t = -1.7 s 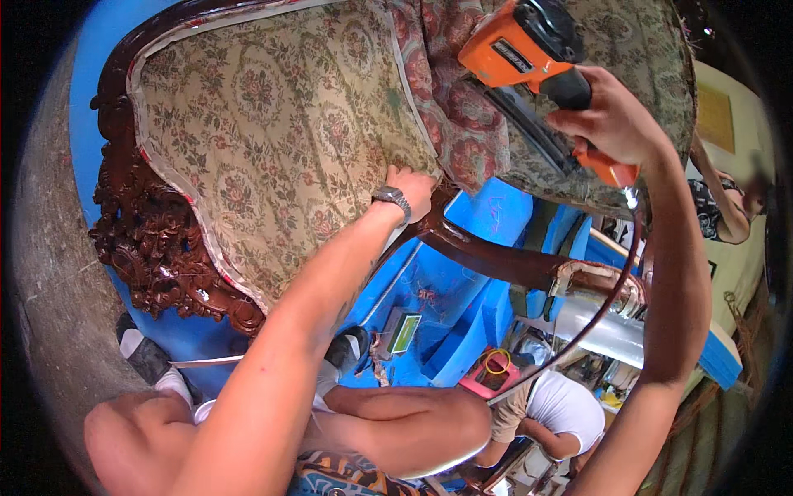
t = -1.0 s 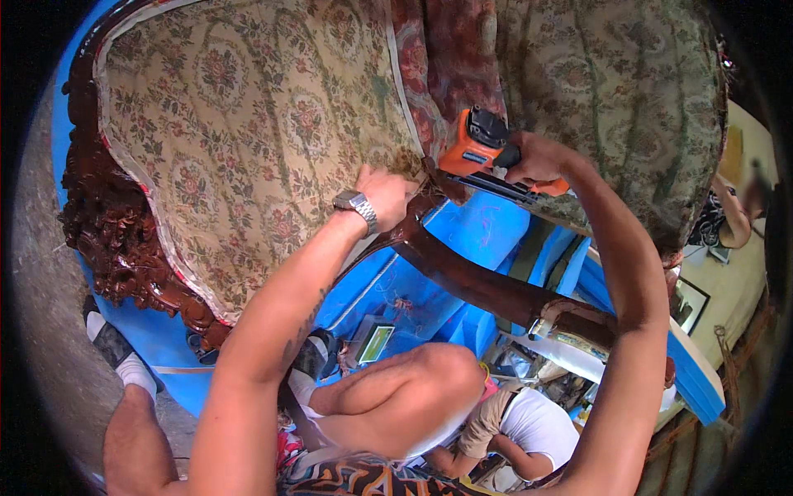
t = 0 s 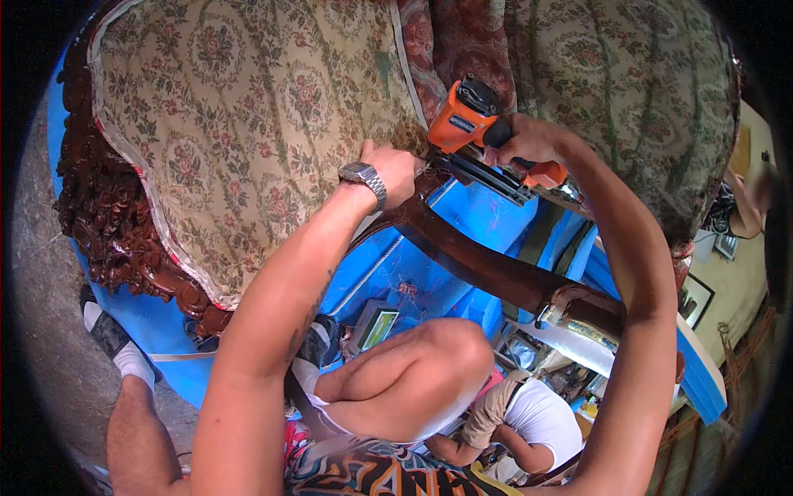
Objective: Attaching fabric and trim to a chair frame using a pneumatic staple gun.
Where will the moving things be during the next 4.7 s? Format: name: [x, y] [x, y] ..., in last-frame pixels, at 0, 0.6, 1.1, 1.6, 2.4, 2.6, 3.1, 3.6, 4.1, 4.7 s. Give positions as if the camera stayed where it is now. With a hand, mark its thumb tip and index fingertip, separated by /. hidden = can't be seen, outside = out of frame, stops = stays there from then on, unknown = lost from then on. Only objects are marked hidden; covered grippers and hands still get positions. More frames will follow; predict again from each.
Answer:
orange pneumatic staple gun: [481, 131] [473, 126] [473, 108] [467, 128] [472, 144] [467, 152] [517, 35] [540, 387] [375, 309] [338, 222]
long white trim strip: [188, 357] [158, 358] [133, 302] [129, 301] [136, 309] [136, 323] [131, 350] hidden hidden hidden
left hand: [405, 174]/[416, 172] [399, 186]/[410, 167] [396, 175]/[399, 166] [392, 175]/[395, 171] [395, 177]/[400, 170] [386, 192]/[394, 178] [380, 204]/[391, 189] [260, 342]/[407, 396] [302, 305]/[350, 339] [182, 233]/[272, 273]
right hand: [501, 162]/[496, 156] [495, 165]/[499, 159] [491, 146]/[491, 144] [485, 165]/[482, 155] [486, 181]/[493, 178] [481, 192]/[485, 187] [493, 90]/[501, 86] [593, 396]/[529, 373] [414, 272]/[364, 267] [303, 345]/[306, 331]

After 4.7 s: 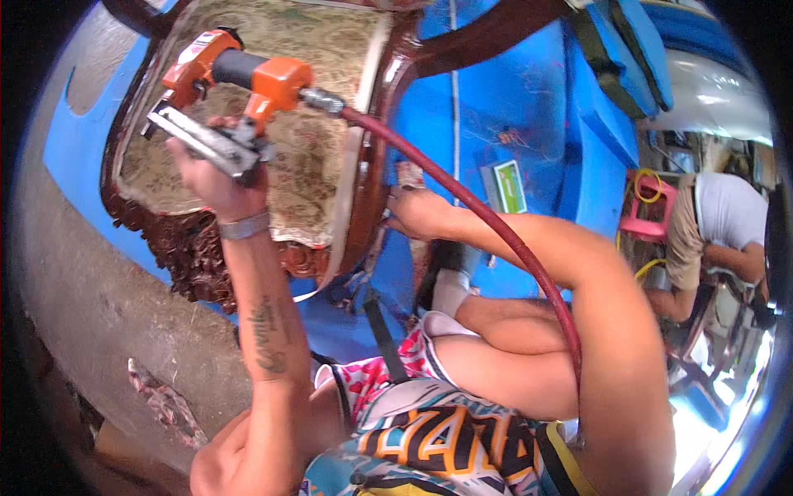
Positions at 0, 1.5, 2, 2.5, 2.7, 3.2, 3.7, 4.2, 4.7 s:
orange pneumatic staple gun: [233, 74] hidden hidden hidden hidden hidden [68, 102] [267, 3] outside
long white trim strip: [343, 211] [343, 211] [343, 211] [343, 211] [343, 211] [343, 211] [343, 211] [343, 211] [251, 313]
right hand: [403, 228]/[400, 215] [41, 301]/[36, 300] unknown

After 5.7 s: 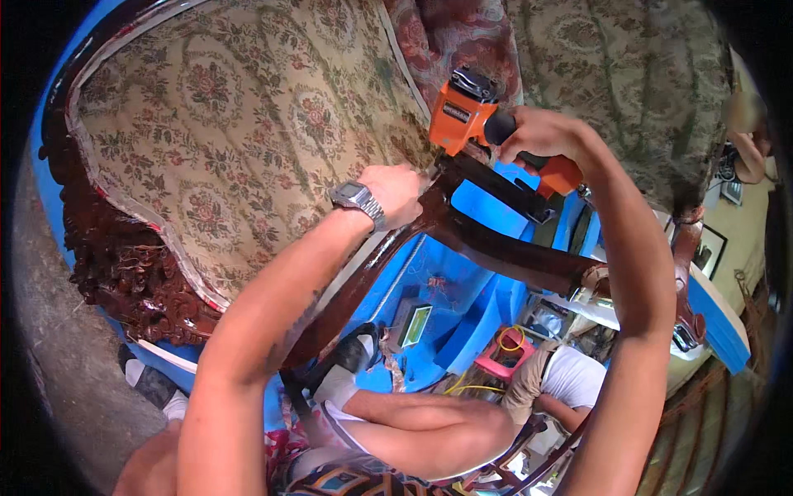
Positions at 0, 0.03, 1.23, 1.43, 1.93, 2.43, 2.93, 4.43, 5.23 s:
orange pneumatic staple gun: [486, 129] [485, 128] [481, 148] [480, 155] [526, 166] [491, 183] [475, 180] [466, 204] [439, 209]
long white trim strip: [347, 270] [349, 267] [211, 305] [205, 348] [201, 412] [217, 411] [223, 391] [210, 426] [195, 409]
left hand: [409, 205]/[419, 179] [410, 205]/[420, 180] [407, 201]/[417, 194] [404, 208]/[425, 191] [412, 228]/[417, 206] [420, 213]/[403, 205] [410, 200]/[400, 195] [387, 230]/[395, 216] [386, 225]/[390, 220]
right hand: [505, 163]/[506, 155] [505, 162]/[507, 155] [503, 177]/[509, 173] [501, 186]/[506, 179] [524, 205]/[537, 206] [502, 221]/[512, 216] [488, 217]/[498, 212] [481, 245]/[491, 240] [454, 248]/[467, 242]

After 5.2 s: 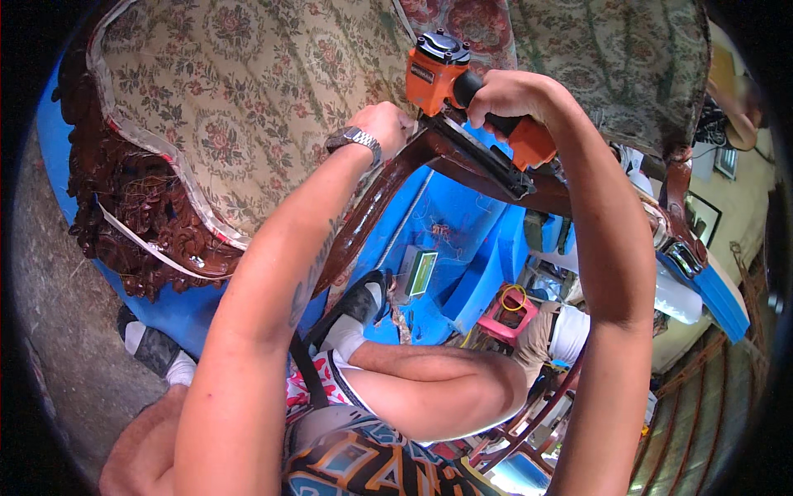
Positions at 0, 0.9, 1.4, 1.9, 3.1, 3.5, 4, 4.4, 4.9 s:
orange pneumatic staple gun: [461, 91] [494, 79] [486, 114] [476, 121] [477, 159] [468, 160] [463, 164] [457, 172] [449, 177]
long white trim strip: [204, 275] [195, 287] [204, 278] [206, 278] [196, 290] [196, 294] [185, 322] [183, 304] [170, 362]
left hand: [406, 128]/[408, 127] [392, 142]/[398, 137] [401, 140]/[402, 137] [398, 141]/[399, 140] [385, 170]/[390, 166] [380, 173]/[385, 171] [373, 191]/[374, 183] [365, 188]/[369, 189] [357, 204]/[361, 204]
right hand: [477, 121]/[486, 122] [497, 120]/[503, 116] [491, 152]/[497, 146] [487, 157]/[494, 152] [483, 196]/[488, 192] [474, 199]/[481, 195] [472, 203]/[473, 195] [460, 209]/[465, 203] [457, 216]/[462, 210]

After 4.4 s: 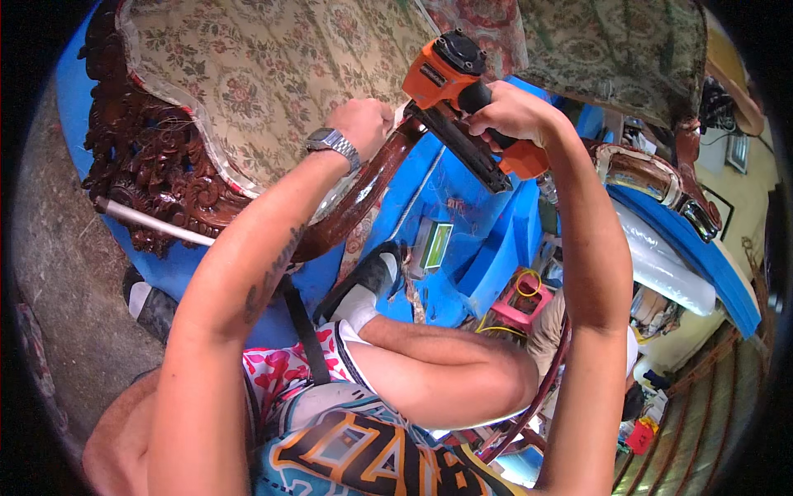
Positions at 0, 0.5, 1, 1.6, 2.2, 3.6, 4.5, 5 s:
orange pneumatic staple gun: [468, 97] [462, 101] [457, 107] [450, 121] [442, 122] [439, 149] [418, 159] [427, 171]
long white trim strip: [188, 236] [166, 298] [179, 261] [162, 287] [305, 229] [301, 262] [287, 271] [282, 291]
left hand: [381, 124]/[385, 126] [373, 137]/[377, 139] [372, 136]/[376, 140] [363, 152]/[362, 147] [364, 150]/[364, 146] [353, 177]/[357, 167] [335, 190]/[341, 175] [250, 239]/[270, 189]
right hand: [474, 132]/[479, 127] [471, 137]/[475, 133] [467, 145]/[468, 139] [457, 159]/[460, 151] [453, 153]/[457, 150] [447, 188]/[433, 166] [433, 195]/[421, 178] [439, 209]/[430, 197]

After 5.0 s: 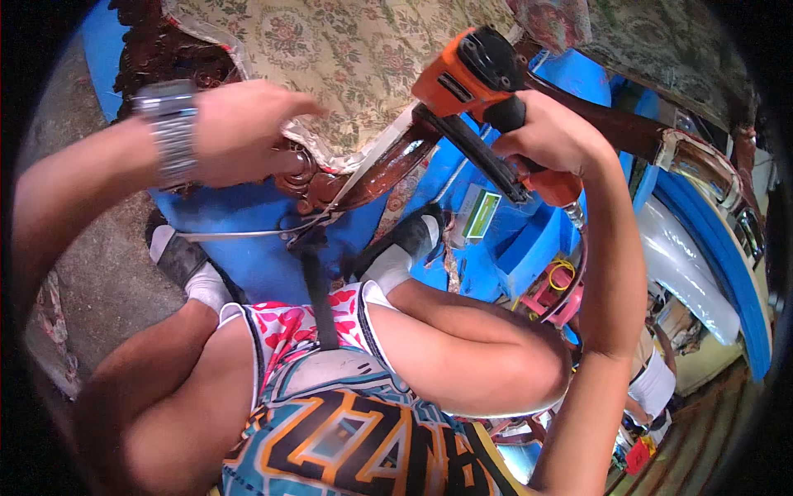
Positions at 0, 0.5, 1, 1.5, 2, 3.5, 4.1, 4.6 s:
orange pneumatic staple gun: [491, 107] [469, 114] [460, 96] [484, 91] [476, 99] [471, 106] [453, 112] [442, 111]
long white trim strip: [310, 223] [204, 166] [211, 149] [221, 137] [223, 147] [387, 116] [238, 221] [238, 231]
left hand: [280, 160]/[310, 109] [332, 160]/[339, 139] [350, 159]/[352, 145] [357, 136]/[359, 121] [353, 132]/[362, 115] [353, 142]/[372, 116] [351, 146]/[369, 126] [346, 152]/[366, 129]
right hand: [501, 149]/[491, 137] [474, 168]/[469, 153] [454, 136]/[466, 143] [477, 125]/[483, 119] [469, 142]/[478, 135] [464, 144]/[479, 141] [457, 152]/[457, 141] [449, 148]/[457, 143]

